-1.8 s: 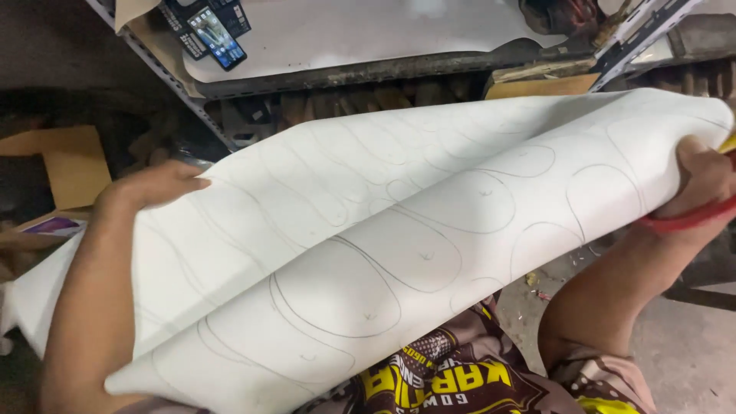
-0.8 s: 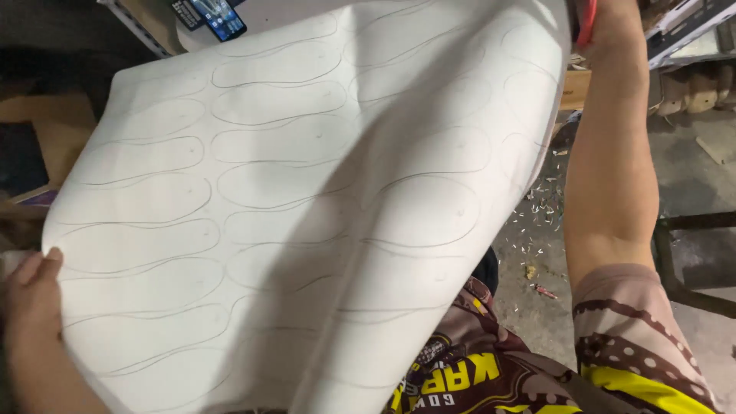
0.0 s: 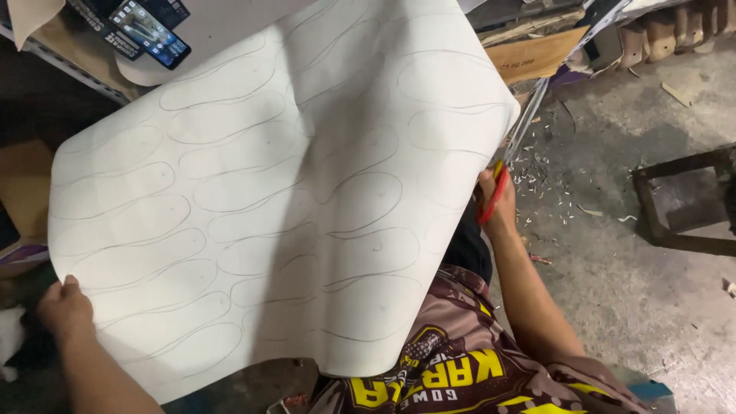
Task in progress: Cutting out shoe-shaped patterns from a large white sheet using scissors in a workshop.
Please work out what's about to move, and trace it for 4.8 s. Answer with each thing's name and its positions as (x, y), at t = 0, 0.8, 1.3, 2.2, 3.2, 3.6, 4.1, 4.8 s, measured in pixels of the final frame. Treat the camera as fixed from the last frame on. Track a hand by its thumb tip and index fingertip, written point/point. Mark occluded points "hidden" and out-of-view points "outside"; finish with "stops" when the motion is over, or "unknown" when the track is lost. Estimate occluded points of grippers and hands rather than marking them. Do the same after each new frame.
large white sheet with shoe outlines: (282, 190) (327, 207) (323, 177) (344, 162) (339, 167) stops
scissors with red and yellow handles: (503, 170) (573, 97) (538, 50) (519, 232) (548, 229) (492, 294) (467, 273) (455, 258)
left hand: (70, 277)/(71, 281) (83, 293)/(80, 299) (82, 242)/(46, 241) (390, 269)/(389, 263) (405, 220)/(420, 221) (406, 218)/(424, 222) (409, 214)/(427, 232) (413, 220)/(428, 243)
right hand: (483, 171)/(484, 177) (564, 119)/(572, 112) (512, 66)/(522, 71) (508, 227)/(502, 242) (536, 231)/(523, 245) (494, 302)/(497, 330) (464, 278)/(471, 302) (458, 258)/(453, 284)

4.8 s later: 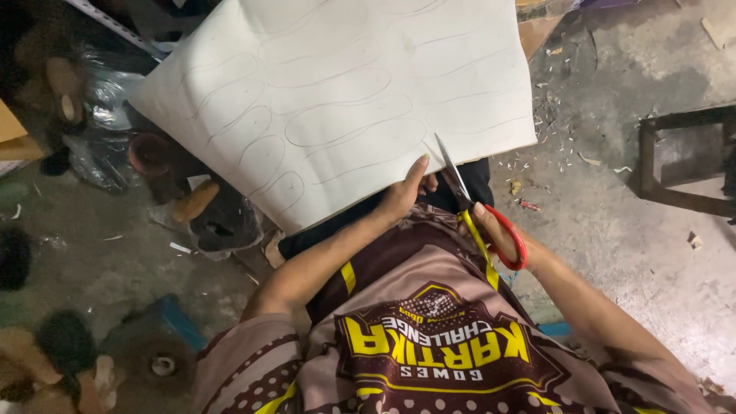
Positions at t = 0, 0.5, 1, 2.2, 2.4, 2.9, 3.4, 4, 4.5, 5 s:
large white sheet with shoe outlines: (339, 92) (341, 95) (341, 96) (349, 103) (345, 103) (350, 95) (357, 87) (354, 97) (348, 113) (342, 116)
scissors with red and yellow handles: (467, 205) (465, 199) (463, 191) (457, 177) (454, 177) (450, 161) (446, 144) (446, 125) (428, 132) (437, 142)
left hand: (424, 159)/(436, 185) (432, 166)/(434, 200) (438, 171)/(425, 204) (463, 200)/(479, 227) (466, 209)/(468, 212) (434, 208)/(439, 197) (400, 200)/(410, 188) (410, 254)/(422, 233) (371, 321)/(399, 290) (442, 151)/(415, 100)
right hand: (471, 207)/(459, 232) (478, 199)/(454, 223) (483, 188)/(448, 222) (467, 167)/(442, 212) (456, 169)/(443, 211) (458, 152)/(440, 199) (453, 132)/(431, 178) (449, 115)/(438, 160) (429, 120)/(436, 168) (441, 138)/(438, 180)

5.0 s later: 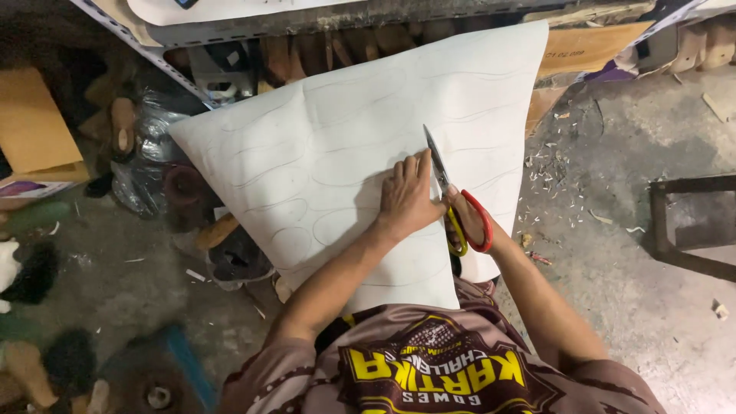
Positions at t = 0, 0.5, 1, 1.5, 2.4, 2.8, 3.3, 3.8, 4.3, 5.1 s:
large white sheet with shoe outlines: (362, 161) (362, 163) (364, 165) (363, 167) (351, 183) (352, 188) (356, 192) (353, 192) (350, 193) (361, 199)
scissors with red and yellow handles: (446, 190) (452, 201) (449, 200) (449, 195) (447, 191) (450, 201) (457, 209) (462, 208) (463, 204) (473, 207)
left hand: (450, 197)/(427, 151) (441, 207)/(420, 178) (429, 192)/(420, 198) (433, 200)/(423, 206) (436, 224)/(424, 231) (437, 252)/(423, 256) (439, 274)/(422, 271) (442, 239)/(429, 239) (439, 186)/(426, 169) (395, 143)/(389, 141)
right hand: (450, 186)/(446, 223) (458, 197)/(448, 234) (453, 196)/(441, 232) (449, 192)/(441, 226) (447, 183)/(430, 220) (454, 196)/(432, 232) (461, 200)/(441, 236) (464, 199)/(452, 237) (464, 196)/(455, 234) (475, 200)/(469, 239)

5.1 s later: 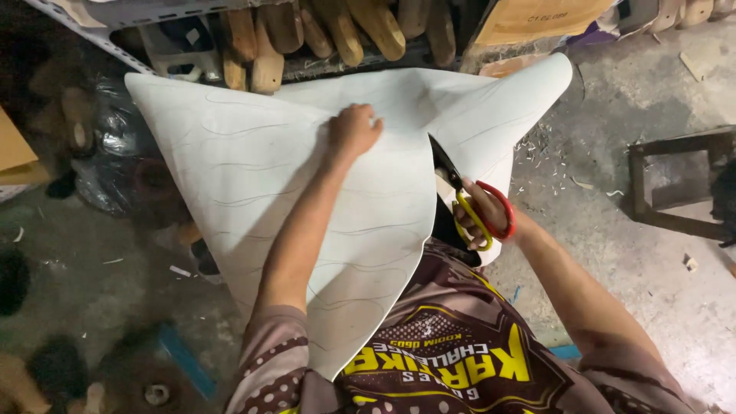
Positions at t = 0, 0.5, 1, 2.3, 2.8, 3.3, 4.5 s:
large white sheet with shoe outlines: (345, 184) (344, 186) (340, 176) (323, 55) outside (421, 122) (428, 115)
scissors with red and yellow handles: (461, 187) (618, 61) (584, 11) hidden hidden (657, 144) (491, 246)
left hand: (377, 124)/(370, 121) (173, 123)/(157, 136) (180, 106)/(177, 133) outside outside (330, 243)/(330, 193) (392, 178)/(413, 153)
right hand: (463, 181)/(459, 220) (583, 80)/(589, 93) (545, 44)/(557, 43) unknown

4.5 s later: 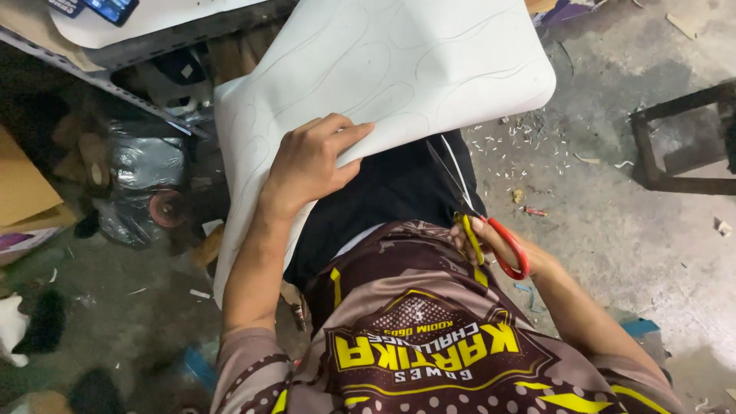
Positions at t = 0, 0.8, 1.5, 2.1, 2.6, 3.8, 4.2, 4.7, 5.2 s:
large white sheet with shoe outlines: (379, 92) (388, 80) (336, 119) (342, 136) (344, 140) stops
scissors with red and yellow handles: (469, 215) (451, 198) (449, 192) (477, 219) (476, 228) (487, 237) (481, 233) stops
left hand: (357, 157)/(372, 130) (360, 158)/(371, 123) (388, 138)/(396, 118) (415, 163)/(418, 154) (417, 171)/(419, 173) (416, 180)/(412, 195) (414, 182)/(410, 193) (414, 186)/(411, 196) (416, 188)/(410, 200)
right hand: (468, 219)/(452, 245) (454, 212)/(432, 206) (448, 207)/(440, 215) (471, 223)/(480, 255) (471, 226)/(476, 260) (476, 240)/(492, 266) (476, 232)/(493, 270) stops

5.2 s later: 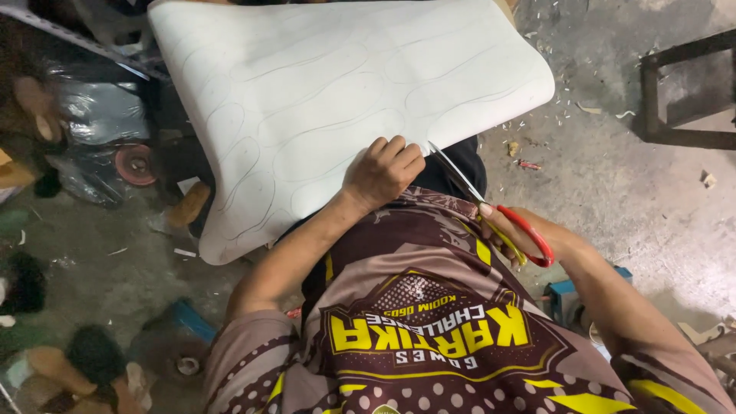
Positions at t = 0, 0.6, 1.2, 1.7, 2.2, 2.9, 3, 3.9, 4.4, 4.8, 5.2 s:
large white sheet with shoe outlines: (333, 94) (331, 96) (324, 97) (331, 91) (324, 86) (330, 84) (332, 83) (332, 83) (332, 85) (333, 79) (334, 76)
scissors with red and yellow handles: (484, 207) (464, 192) (452, 171) (441, 155) (434, 147) (438, 143) (432, 135) (453, 143) (447, 149) (429, 149) (431, 150)
left hand: (414, 155)/(407, 168) (416, 154)/(411, 168) (413, 156)/(411, 169) (402, 153)/(402, 163) (399, 161)/(396, 175) (401, 168)/(399, 177) (402, 171)/(399, 179) (382, 129)/(399, 136) (371, 126)/(380, 137) (381, 124)/(381, 141) (383, 123)/(384, 141)
right hand: (477, 203)/(496, 243) (448, 200)/(469, 224) (450, 162)/(446, 206) (446, 147)/(438, 194) (435, 133)/(430, 182) (440, 130)/(438, 185) (433, 122)/(434, 177) (451, 129)/(451, 179) (445, 139)/(450, 191) (426, 138)/(433, 188) (429, 138)/(432, 188)

